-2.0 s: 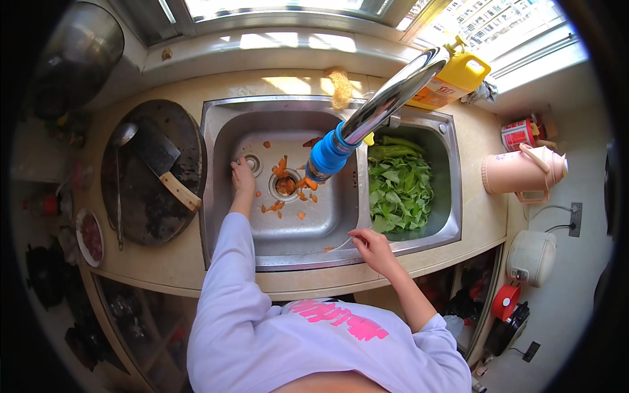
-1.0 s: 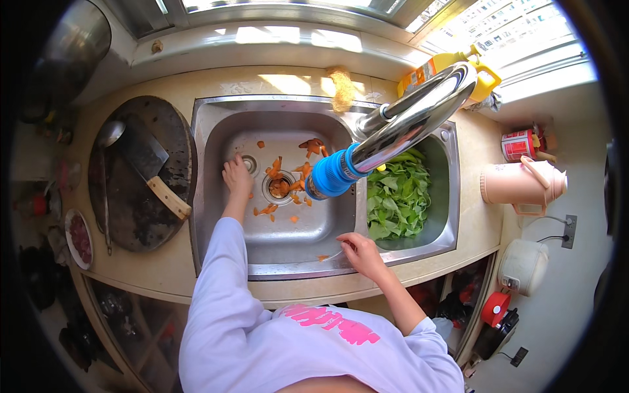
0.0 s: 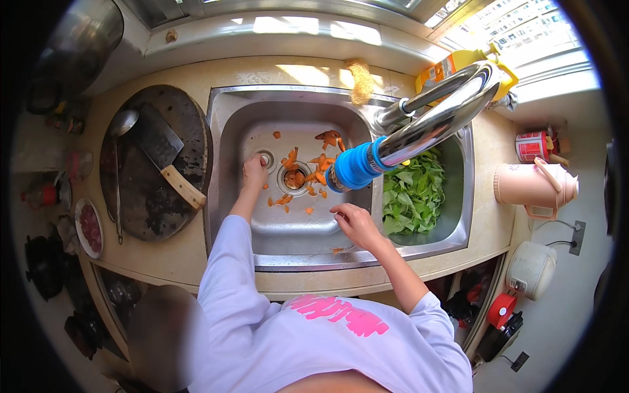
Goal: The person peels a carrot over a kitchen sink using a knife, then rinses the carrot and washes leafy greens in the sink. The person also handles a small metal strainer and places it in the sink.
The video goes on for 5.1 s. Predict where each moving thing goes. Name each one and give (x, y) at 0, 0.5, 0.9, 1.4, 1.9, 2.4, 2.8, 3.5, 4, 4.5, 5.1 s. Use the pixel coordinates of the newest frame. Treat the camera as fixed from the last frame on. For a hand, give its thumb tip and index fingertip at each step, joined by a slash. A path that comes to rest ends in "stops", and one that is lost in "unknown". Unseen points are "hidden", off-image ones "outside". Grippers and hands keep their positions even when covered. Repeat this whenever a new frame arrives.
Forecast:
left hand: (262, 166)/(265, 163) (278, 153)/(277, 134) (293, 170)/(298, 153) (263, 182)/(257, 172) (270, 195)/(250, 190) (280, 184)/(280, 185) (287, 183)/(288, 184) (294, 213)/(304, 202) (290, 200)/(291, 190) (290, 192)/(292, 182) (295, 189)/(296, 184)
right hand: (338, 218)/(335, 213) (321, 179)/(322, 168) (313, 160)/(318, 139) (314, 170)/(319, 161) (322, 171)/(328, 168) (316, 173)/(320, 174) (299, 186)/(298, 187) (317, 222)/(318, 215) (298, 180)/(298, 163) (307, 180)/(304, 169) (337, 252)/(332, 246)

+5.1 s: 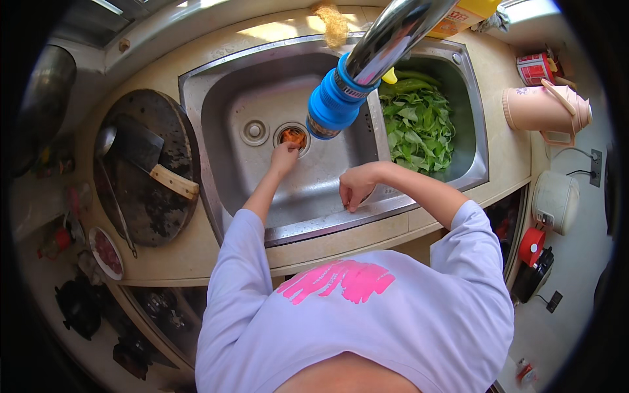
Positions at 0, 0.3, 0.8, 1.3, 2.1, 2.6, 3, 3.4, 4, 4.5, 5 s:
small metal sink strainer: (292, 139) (292, 139) (292, 138) (291, 139) (310, 168) (357, 206) (488, 238) (521, 232) (510, 212) hidden hidden
orange carrot peels: (292, 138) (291, 139) (292, 138) (291, 139) (307, 152) (338, 173) (439, 206) (488, 212) (495, 202) hidden hidden
left hand: (296, 151)/(296, 146) (303, 153)/(299, 141) (305, 148)/(298, 144) (302, 150)/(290, 144) (311, 171)/(304, 163) (339, 198)/(336, 187) (438, 231)/(454, 217) (486, 230)/(500, 217) (300, 265)/(294, 258) (313, 335)/(306, 331) (314, 338)/(308, 335)
right hand: (352, 208)/(346, 203) (356, 207)/(355, 206) (349, 199)/(353, 197) (341, 182)/(341, 181) (322, 146)/(319, 141) (369, 190)/(363, 146) (437, 231)/(452, 192) (488, 228)/(503, 206) (492, 209)/(501, 203) (466, 180)/(475, 173) (463, 173)/(471, 168)

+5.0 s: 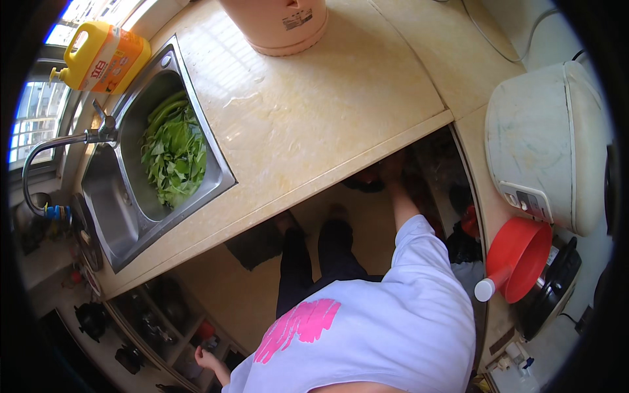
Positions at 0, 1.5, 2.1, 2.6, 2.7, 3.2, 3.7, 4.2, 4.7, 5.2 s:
small metal sink strainer: hidden (380, 182) (156, 295) (102, 297) (99, 293) (91, 281) (90, 266) (87, 268) (89, 273) (96, 265)
left hand: (203, 350)/(198, 347) (216, 324)/(213, 322) (201, 305)/(198, 302) (128, 317)/(116, 309) (118, 317)/(97, 304) (110, 286)/(82, 274) (106, 272)/(78, 261) stops
right hand: (379, 153)/(391, 140) (369, 185)/(393, 169) (178, 301)/(144, 287) (123, 310)/(108, 304) (118, 306)/(105, 300) (97, 277)/(90, 274) (95, 256)/(91, 256) (93, 267)/(90, 266) (86, 264)/(81, 259) (118, 275)/(108, 263)

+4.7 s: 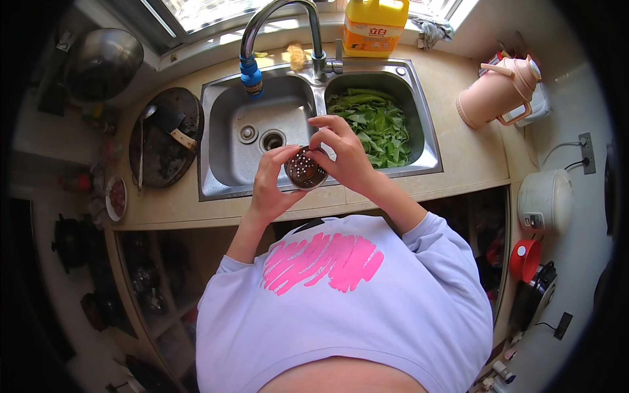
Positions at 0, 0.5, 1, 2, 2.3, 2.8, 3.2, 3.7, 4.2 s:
small metal sink strainer: (306, 168) (310, 166) (313, 170) (267, 151) (270, 146) (270, 142) (276, 141) stops
left hand: (307, 184)/(298, 150) (309, 182)/(304, 150) (311, 186)/(307, 153) (271, 158)/(255, 145) (276, 154)/(254, 145) (271, 149)/(261, 144) (268, 157)/(263, 151) (261, 168)/(255, 162) (274, 165)/(268, 160)
right hand: (310, 156)/(314, 146) (316, 193)/(318, 174) (322, 193)/(321, 179) (358, 189)/(359, 187) (388, 208)/(389, 206) (406, 224)/(405, 224) (444, 213)/(440, 214) (482, 206)/(483, 203) (492, 195)/(492, 202)

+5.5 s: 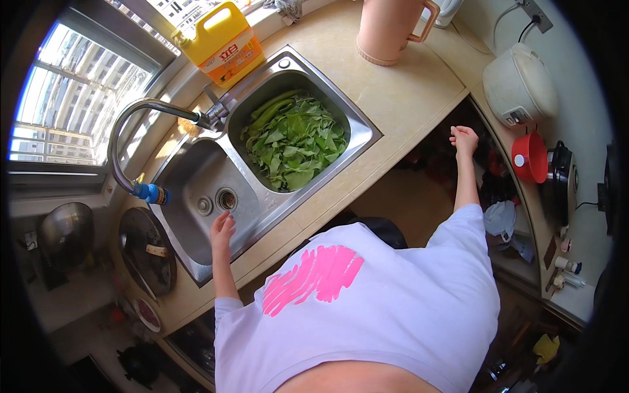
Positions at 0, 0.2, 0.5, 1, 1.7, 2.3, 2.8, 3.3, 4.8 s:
chrome faucet lever: (211, 95) (211, 95) (211, 95) (211, 95) (227, 98) (228, 90) (224, 88) (210, 96) (210, 96)
left hand: (228, 218)/(227, 212) (229, 220)/(228, 214) (230, 225)/(228, 218) (230, 231)/(228, 225) (209, 217)/(210, 211) (198, 197)/(204, 188) (209, 212)/(218, 205) (216, 220)/(221, 211) (296, 165)/(279, 148)
right hand: (453, 126)/(455, 127) (454, 124)/(455, 125) (455, 128)/(457, 124) (417, 91)/(417, 84) (226, 100)/(223, 93) (189, 223)/(187, 215) (217, 105)/(227, 90) (269, 159)/(251, 135) (306, 160)/(309, 135)

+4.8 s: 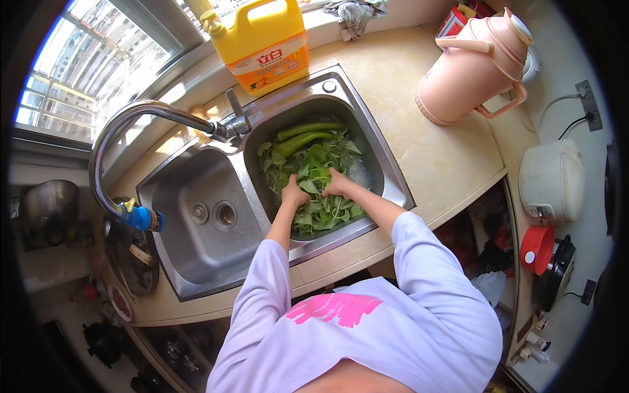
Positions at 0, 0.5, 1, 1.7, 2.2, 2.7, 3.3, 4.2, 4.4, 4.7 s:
leafy greens: (316, 185) (319, 188) (319, 185) (315, 186) (318, 181) (318, 184) (318, 183) (312, 180) (313, 184) (301, 191)
long green pepper: (299, 143) (299, 143) (299, 143) (290, 152) (289, 133) (306, 130) stops
left hand: (309, 199)/(296, 174) (301, 201)/(294, 174) (315, 220)/(311, 183) (309, 219)/(309, 190) (305, 220)/(311, 188) (304, 220)/(310, 188) (305, 213)/(310, 181) (322, 215)/(321, 196) (310, 208)/(308, 192) (245, 217)/(248, 208)
right hand: (323, 199)/(331, 168) (343, 186)/(336, 152) (334, 201)/(318, 172) (302, 167)/(316, 155) (308, 173)/(300, 134) (318, 180)/(303, 149) (321, 179)/(302, 156) (333, 190)/(330, 180) (307, 175)/(301, 164) (242, 121)/(229, 106)

